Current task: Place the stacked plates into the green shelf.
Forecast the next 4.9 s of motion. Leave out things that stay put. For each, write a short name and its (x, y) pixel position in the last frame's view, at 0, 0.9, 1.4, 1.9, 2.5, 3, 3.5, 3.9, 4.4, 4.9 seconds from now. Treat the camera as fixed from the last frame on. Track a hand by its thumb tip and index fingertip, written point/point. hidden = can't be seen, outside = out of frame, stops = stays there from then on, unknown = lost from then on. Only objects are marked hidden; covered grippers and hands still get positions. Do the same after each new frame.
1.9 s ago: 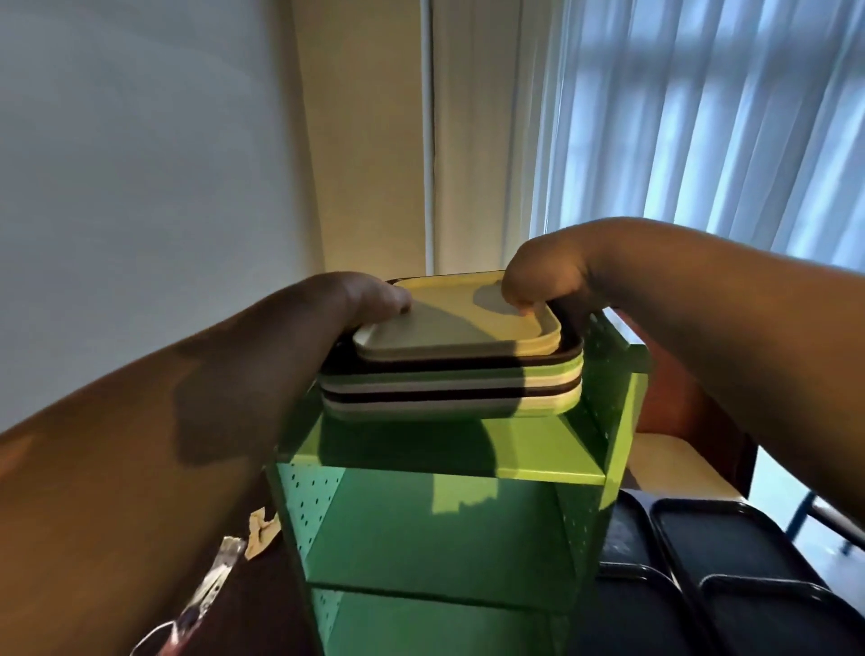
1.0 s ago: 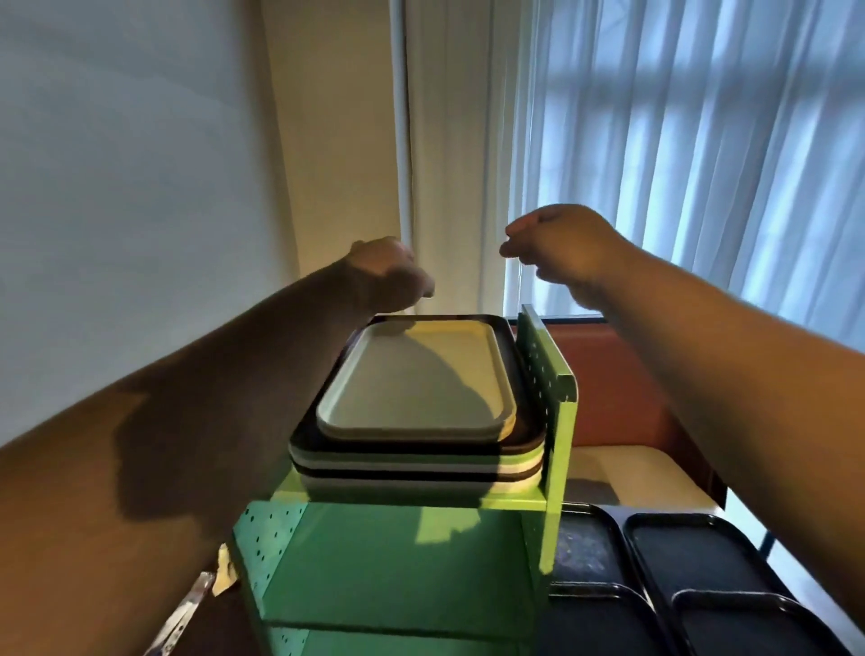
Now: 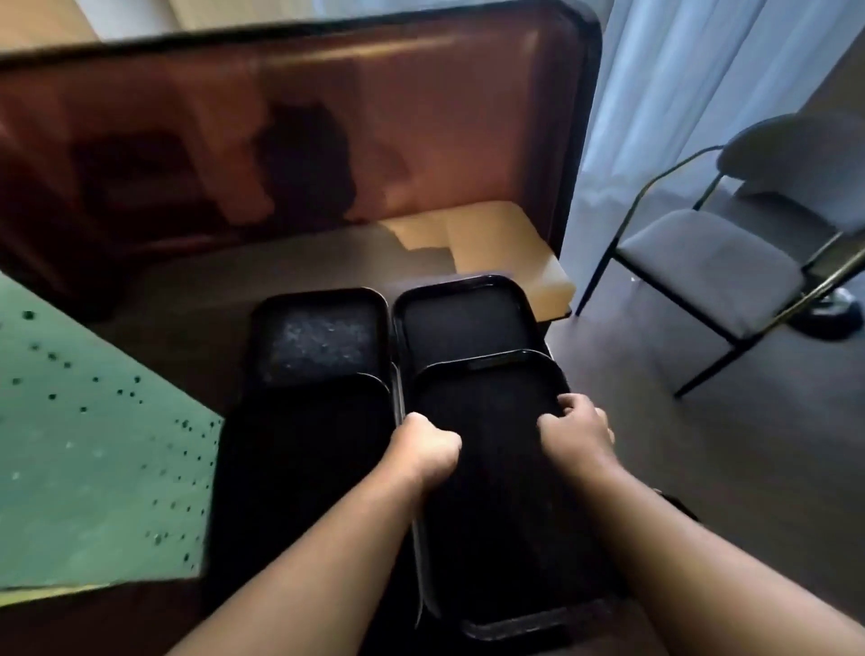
black plastic tray: (507, 487) (496, 428) (478, 369) (492, 377) (376, 484) (316, 515) (306, 524) (321, 526) (332, 419) (322, 388)
left hand: (454, 448)/(438, 438) (424, 435)/(396, 418) (444, 393)/(420, 367) (358, 426)/(348, 411) (226, 591)/(213, 547) (218, 601)/(196, 549) (218, 610)/(190, 560) (241, 596)/(207, 542) (270, 464)/(229, 434) (274, 435)/(220, 408)
right hand: (546, 420)/(557, 401) (565, 379)/(567, 382) (539, 366)/(551, 347) (555, 351)/(552, 358) (453, 443)/(447, 452) (394, 482)/(390, 496) (384, 525)/(388, 497) (415, 512)/(411, 492) (421, 427)/(404, 420) (395, 387)/(389, 379)

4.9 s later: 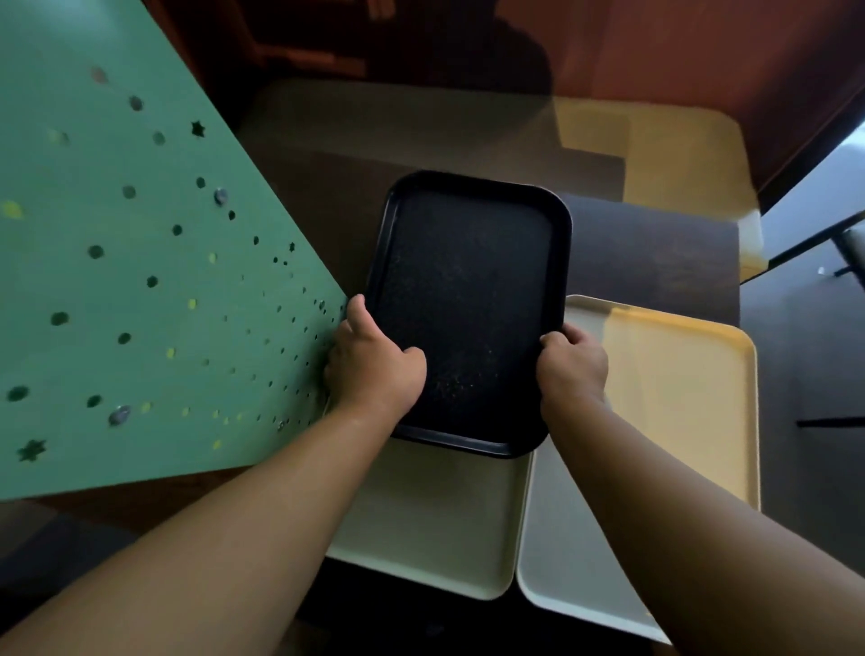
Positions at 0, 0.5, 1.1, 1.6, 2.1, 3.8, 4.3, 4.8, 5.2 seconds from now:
black plastic tray: (469, 311) (458, 306) (466, 304) (554, 413) outside hidden outside outside outside
left hand: (410, 350)/(358, 296) (442, 380)/(424, 323) (418, 384)/(394, 324) (389, 421)/(365, 341) unknown
right hand: (552, 339)/(542, 323) (532, 338)/(539, 320) (544, 301)/(554, 308) (710, 549)/(691, 537) outside unknown

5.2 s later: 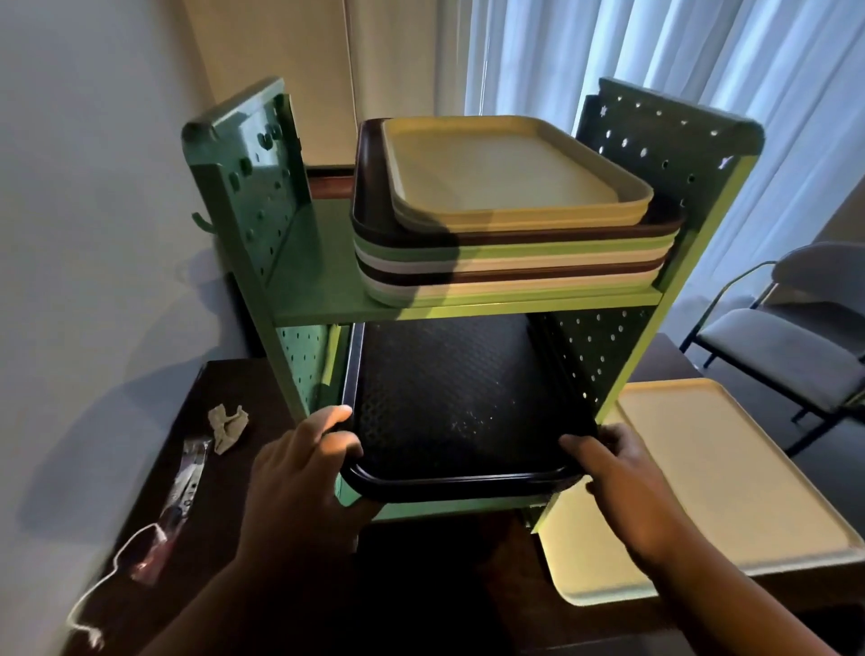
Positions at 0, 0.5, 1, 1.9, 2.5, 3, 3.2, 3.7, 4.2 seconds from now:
black plastic tray: (462, 399) (456, 366) (455, 322) (462, 343) stops
beige tray: (737, 467) (737, 467) (737, 467) (737, 467) (737, 467) (744, 463) (751, 464) (737, 423) (619, 473)
left hand: (384, 498)/(359, 452) (382, 459)/(357, 423) (401, 413)/(372, 382) (475, 459)/(421, 441) (726, 571)/(681, 545) (737, 554)/(721, 553) (726, 561)/(715, 569) (682, 496)/(692, 511) (557, 555)/(564, 563)
right hand: (560, 429)/(568, 429) (548, 403)/(557, 404) (547, 359)/(554, 366) (619, 400)/(603, 416) (816, 490)/(830, 482) (814, 492)/(821, 487) (828, 496)/(833, 504) (815, 440)/(808, 459) (702, 495)/(700, 513)

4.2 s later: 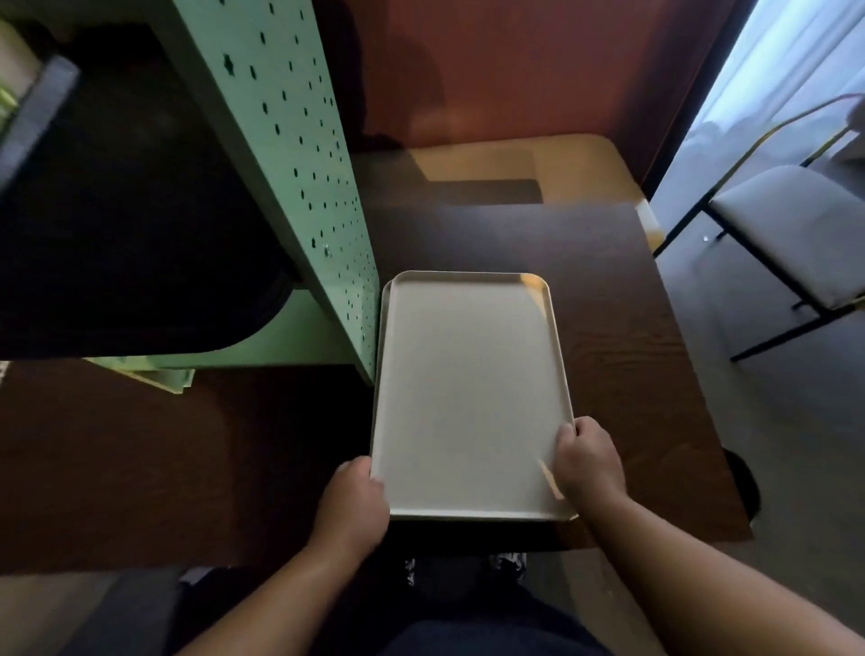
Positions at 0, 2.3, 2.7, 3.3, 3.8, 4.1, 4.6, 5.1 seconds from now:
beige tray: (473, 392) hidden outside (56, 404) (199, 395) (212, 377) (228, 359) (211, 361)
pale green tray: (383, 325) hidden (227, 352) (190, 391) hidden hidden hidden hidden

